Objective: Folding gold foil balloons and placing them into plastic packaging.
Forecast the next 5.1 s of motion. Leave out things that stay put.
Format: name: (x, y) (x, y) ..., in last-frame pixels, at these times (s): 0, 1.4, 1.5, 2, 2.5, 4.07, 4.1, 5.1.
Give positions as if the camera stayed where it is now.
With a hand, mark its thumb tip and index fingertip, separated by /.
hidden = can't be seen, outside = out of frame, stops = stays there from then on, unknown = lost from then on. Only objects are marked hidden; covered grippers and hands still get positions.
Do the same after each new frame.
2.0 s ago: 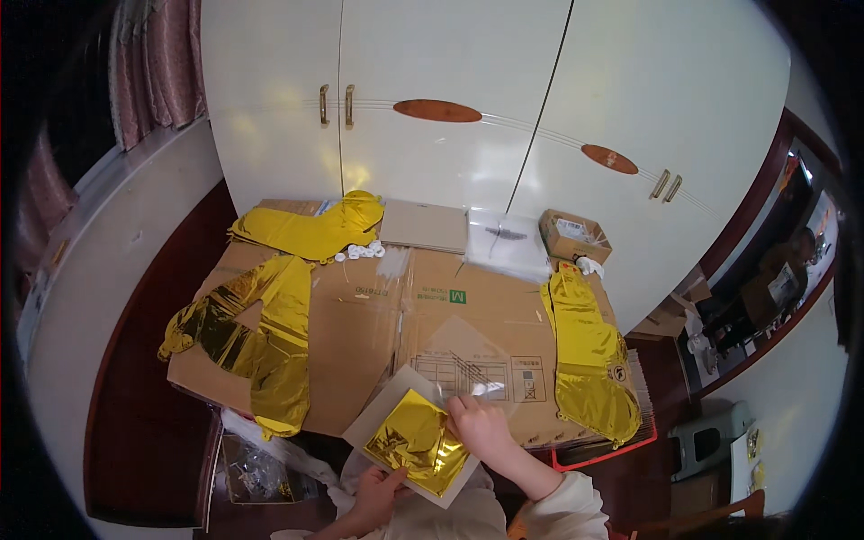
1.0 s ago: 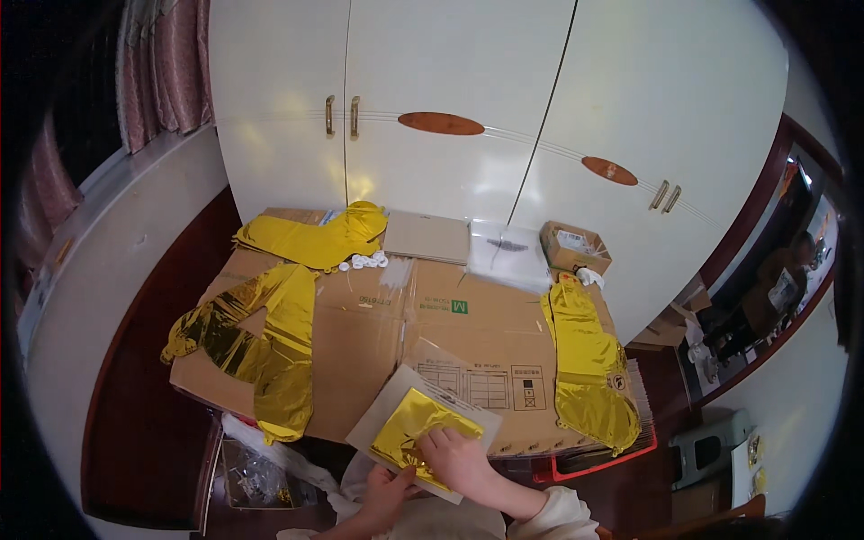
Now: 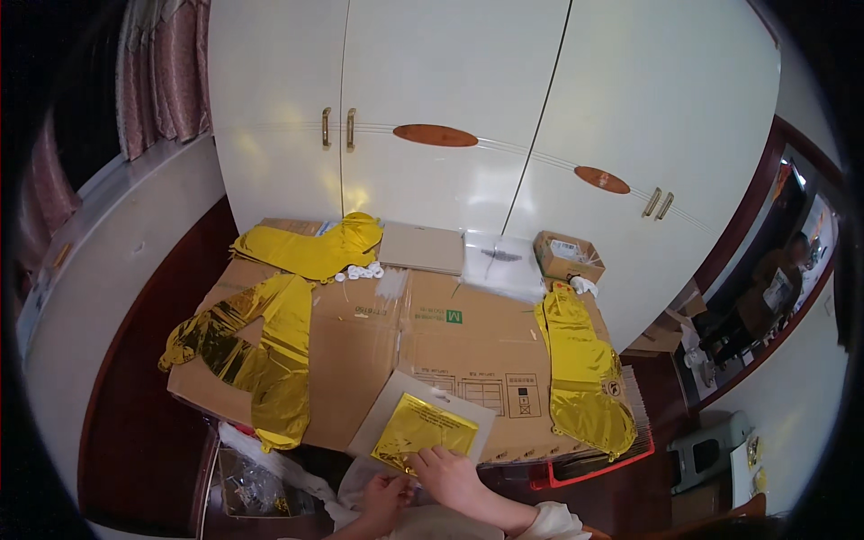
folded gold foil balloon with backing card: (424, 433) (428, 422) (429, 425) (432, 426) (432, 419) (444, 388) stops
clear plastic packaging bag: (423, 431) (425, 420) (426, 422) (430, 423) (432, 415) (441, 385) stops
thin clear plastic straw: hidden hidden hidden hidden hidden (372, 298) (372, 298) (391, 422)
left hand: (403, 476)/(402, 476) (405, 491)/(404, 480) (396, 474)/(398, 456) (408, 439)/(411, 401) (423, 432)/(423, 394) (384, 307)/(377, 305) (384, 307)/(377, 305) (382, 439)/(372, 438)
right hand: (420, 470)/(417, 461) (437, 472)/(435, 450) (445, 471)/(446, 449) (449, 474)/(452, 452) (430, 439)/(448, 399) (442, 428)/(444, 415) stops

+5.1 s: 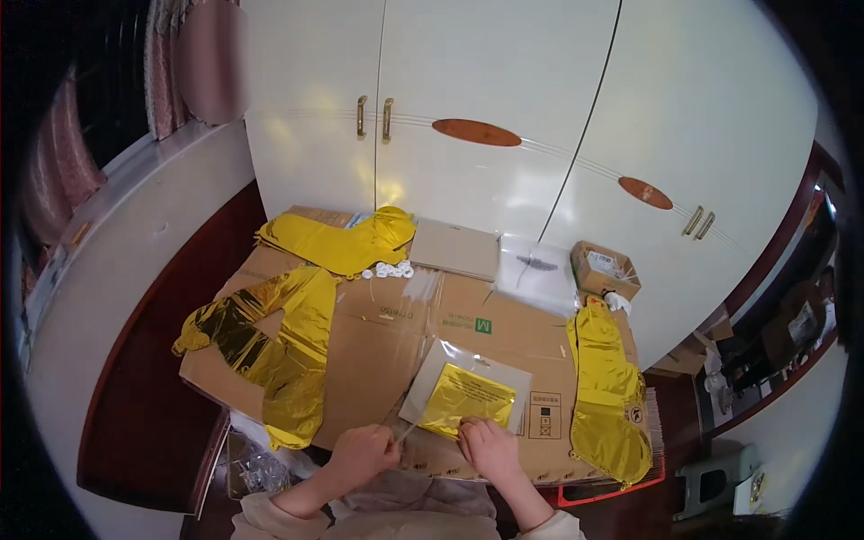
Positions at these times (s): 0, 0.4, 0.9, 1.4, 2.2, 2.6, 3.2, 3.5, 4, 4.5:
thin clear plastic straw: (408, 431) (431, 425) hidden hidden hidden hidden hidden hidden hidden hidden
small white ribbon roll: (367, 274) (367, 274) (367, 274) (368, 270) (439, 491) (445, 487) hidden hidden hidden hidden
left hand: (396, 448)/(386, 445) (414, 425)/(406, 423) (419, 428)/(416, 419) (373, 282)/(371, 281) (432, 482)/(443, 457) (439, 480)/(445, 454) (448, 457)/(454, 447) (457, 468)/(453, 450) (464, 489)/(453, 452) (437, 481)/(425, 445)
right hand: (463, 437)/(467, 430) (461, 439)/(466, 432) (452, 441)/(455, 425) (454, 439)/(458, 421) (458, 449)/(458, 429) (459, 461)/(457, 437) (477, 446)/(471, 426) (472, 448)/(467, 427) (461, 457)/(459, 439) (455, 461)/(457, 445)

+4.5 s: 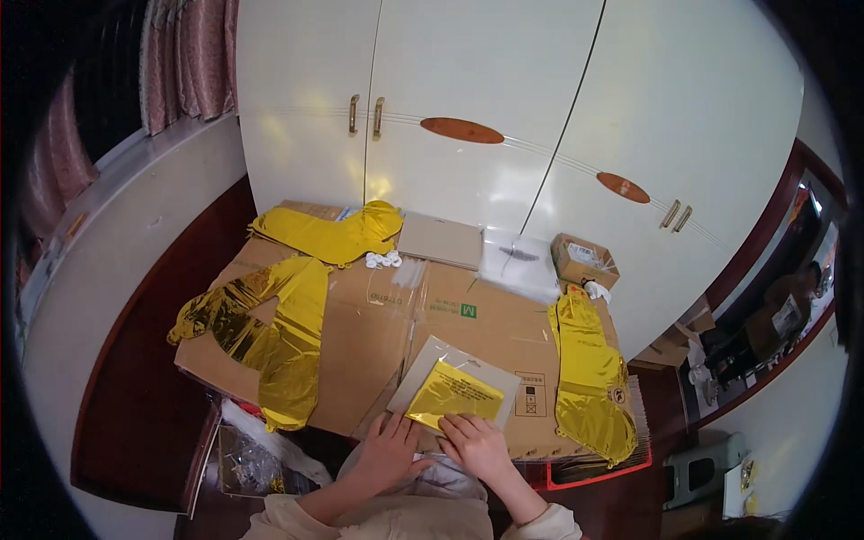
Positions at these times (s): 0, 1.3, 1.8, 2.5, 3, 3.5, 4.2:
left hand: (428, 460)/(416, 424) (410, 457)/(407, 426) (396, 442)/(410, 428) (387, 441)/(399, 418) (395, 451)/(404, 430) (397, 454)/(400, 443) (402, 435)/(397, 436)
right hand: (445, 439)/(446, 423) (423, 424)/(429, 385) (430, 420)/(435, 380) (399, 445)/(403, 439) (431, 454)/(435, 448) (565, 464)/(576, 453) (487, 448)/(499, 451)

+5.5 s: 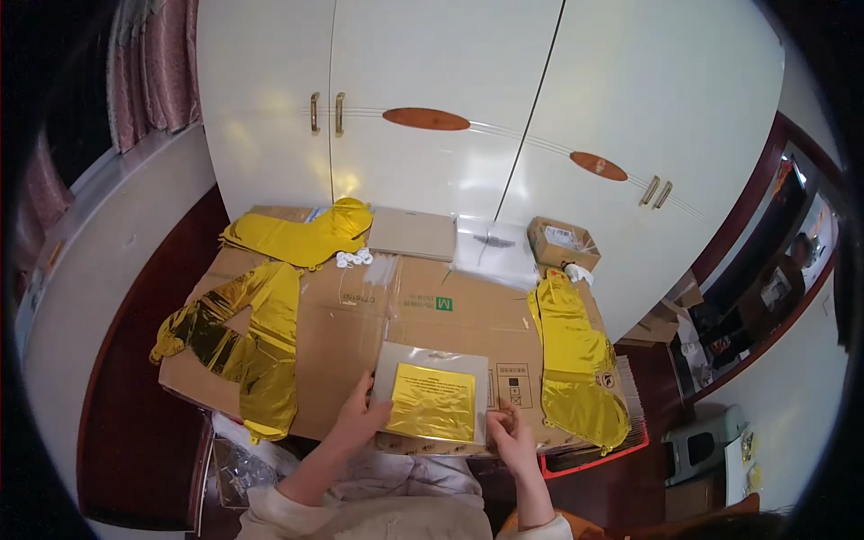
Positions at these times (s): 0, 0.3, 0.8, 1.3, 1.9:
folded gold foil balloon with backing card: (433, 402) (450, 391) (440, 389) (444, 408) (451, 454)
clear plastic packaging bag: (432, 397) (450, 386) (439, 385) (446, 402) (452, 451)
left hand: (388, 406)/(374, 378) (391, 403)/(387, 366) (389, 393)/(373, 363) (399, 403)/(394, 368) (396, 434)/(406, 419)
right hand: (490, 421)/(500, 402) (491, 409)/(499, 388) (476, 406)/(481, 386) (485, 394)/(481, 388) (498, 445)/(492, 438)

